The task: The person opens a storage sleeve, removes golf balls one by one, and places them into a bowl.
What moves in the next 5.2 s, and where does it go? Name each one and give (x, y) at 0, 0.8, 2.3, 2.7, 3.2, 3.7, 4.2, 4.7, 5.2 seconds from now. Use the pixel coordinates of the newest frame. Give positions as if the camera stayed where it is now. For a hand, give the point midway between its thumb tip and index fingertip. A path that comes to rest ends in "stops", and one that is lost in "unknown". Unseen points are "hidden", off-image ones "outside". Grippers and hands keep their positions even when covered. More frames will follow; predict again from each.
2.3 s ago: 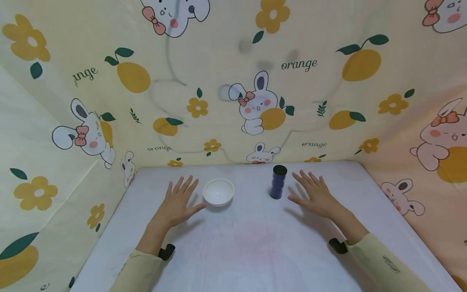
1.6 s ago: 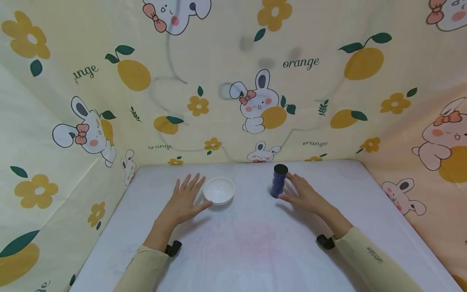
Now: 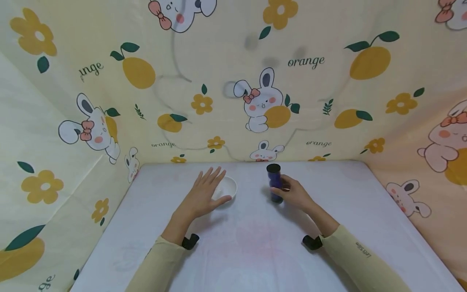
clear plastic storage tube: (275, 185) (268, 188) (261, 201) (260, 204) (260, 204) (260, 204) (258, 204) (260, 201) (261, 202)
black round tube cap: (274, 169) (255, 179) (245, 197) (243, 201) (243, 201) (241, 202) (241, 202) (242, 198) (242, 198)
blue golf ball: (274, 176) (261, 184) (252, 199) stops
blue golf ball: (276, 185) (268, 190) (263, 202) stops
blue golf ball: (277, 195) (276, 195) (272, 205) stops
left hand: (232, 185) (239, 187) (251, 198) (250, 203) (250, 203) (248, 204) (249, 204) (249, 199) (249, 200)
right hand: (277, 183) (268, 193) (263, 203) stops

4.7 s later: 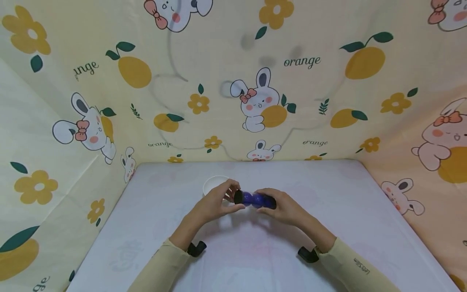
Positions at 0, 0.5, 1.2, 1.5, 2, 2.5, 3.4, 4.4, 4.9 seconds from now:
clear plastic storage tube: (257, 200) (258, 201) (259, 206) (259, 208) (260, 205) (260, 205) (261, 206) stops
black round tube cap: (239, 197) (239, 198) (239, 205) stops
blue golf ball: (247, 199) (247, 199) (247, 206) (247, 207) (247, 204) (248, 204) (248, 205) stops
blue golf ball: (258, 200) (259, 201) (259, 206) (260, 208) (261, 204) (261, 205) (261, 206) (263, 209) (265, 208)
blue golf ball: (269, 202) (270, 203) (271, 207) (272, 209) (272, 206) (273, 206) (273, 207) (275, 209) (276, 209)
left hand: (246, 198) (246, 199) (244, 208) stops
right hand: (260, 202) (260, 203) (262, 209) (263, 209) (263, 207) (264, 206) (264, 208) (266, 210) (269, 210)

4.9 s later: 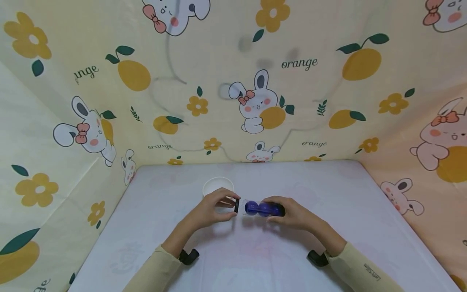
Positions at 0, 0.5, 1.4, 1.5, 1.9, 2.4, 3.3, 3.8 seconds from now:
black round tube cap: (236, 206) (234, 214) (229, 227) (229, 228) (227, 228) stops
left hand: (242, 207) (238, 215) (234, 227) (234, 227) (231, 227) (230, 226) (241, 205) (248, 201)

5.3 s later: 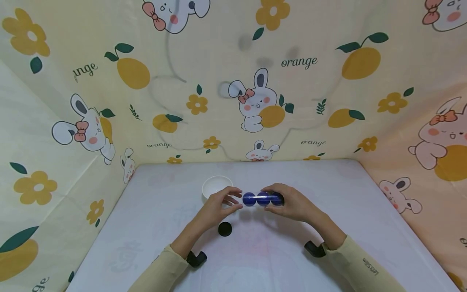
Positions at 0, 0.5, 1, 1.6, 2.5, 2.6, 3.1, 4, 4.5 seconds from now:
blue golf ball: (249, 199) (249, 198) (248, 197) (248, 196) (240, 197) (239, 196) (230, 190) (219, 189) (218, 190)
blue golf ball: (263, 199) (263, 198) (262, 196) (262, 195) (255, 196) stops
left hand: (247, 198) (246, 197) (246, 197) (246, 196) (244, 196) (243, 196) (235, 190) (224, 189) (223, 190)

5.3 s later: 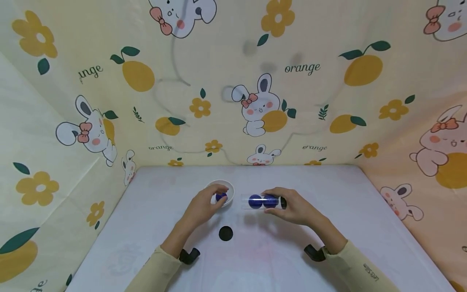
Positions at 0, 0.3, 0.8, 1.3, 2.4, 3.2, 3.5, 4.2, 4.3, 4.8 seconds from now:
blue golf ball: (255, 201) (255, 202) (256, 202) (255, 202) (251, 204) (242, 205) (238, 202) (225, 194) stops
blue golf ball: (269, 201) (270, 201) (270, 201) (269, 201) (265, 203) (256, 204) stops
left hand: (232, 194) (237, 195) (247, 201) (246, 202) (247, 204) (246, 204) (242, 202) (229, 194) stops

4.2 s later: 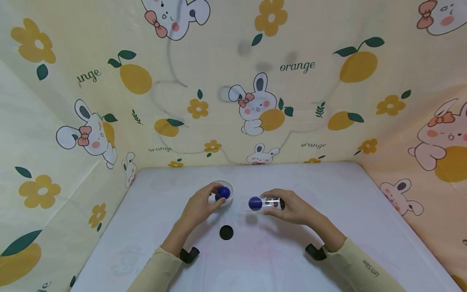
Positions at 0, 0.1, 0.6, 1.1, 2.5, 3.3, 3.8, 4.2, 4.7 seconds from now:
blue golf ball: (255, 204) (256, 203) (256, 204) (257, 203) (254, 203) (254, 203) (254, 202) (253, 202) (241, 204)
left hand: (228, 193) (227, 193) (226, 192) (227, 191) (245, 203) stops

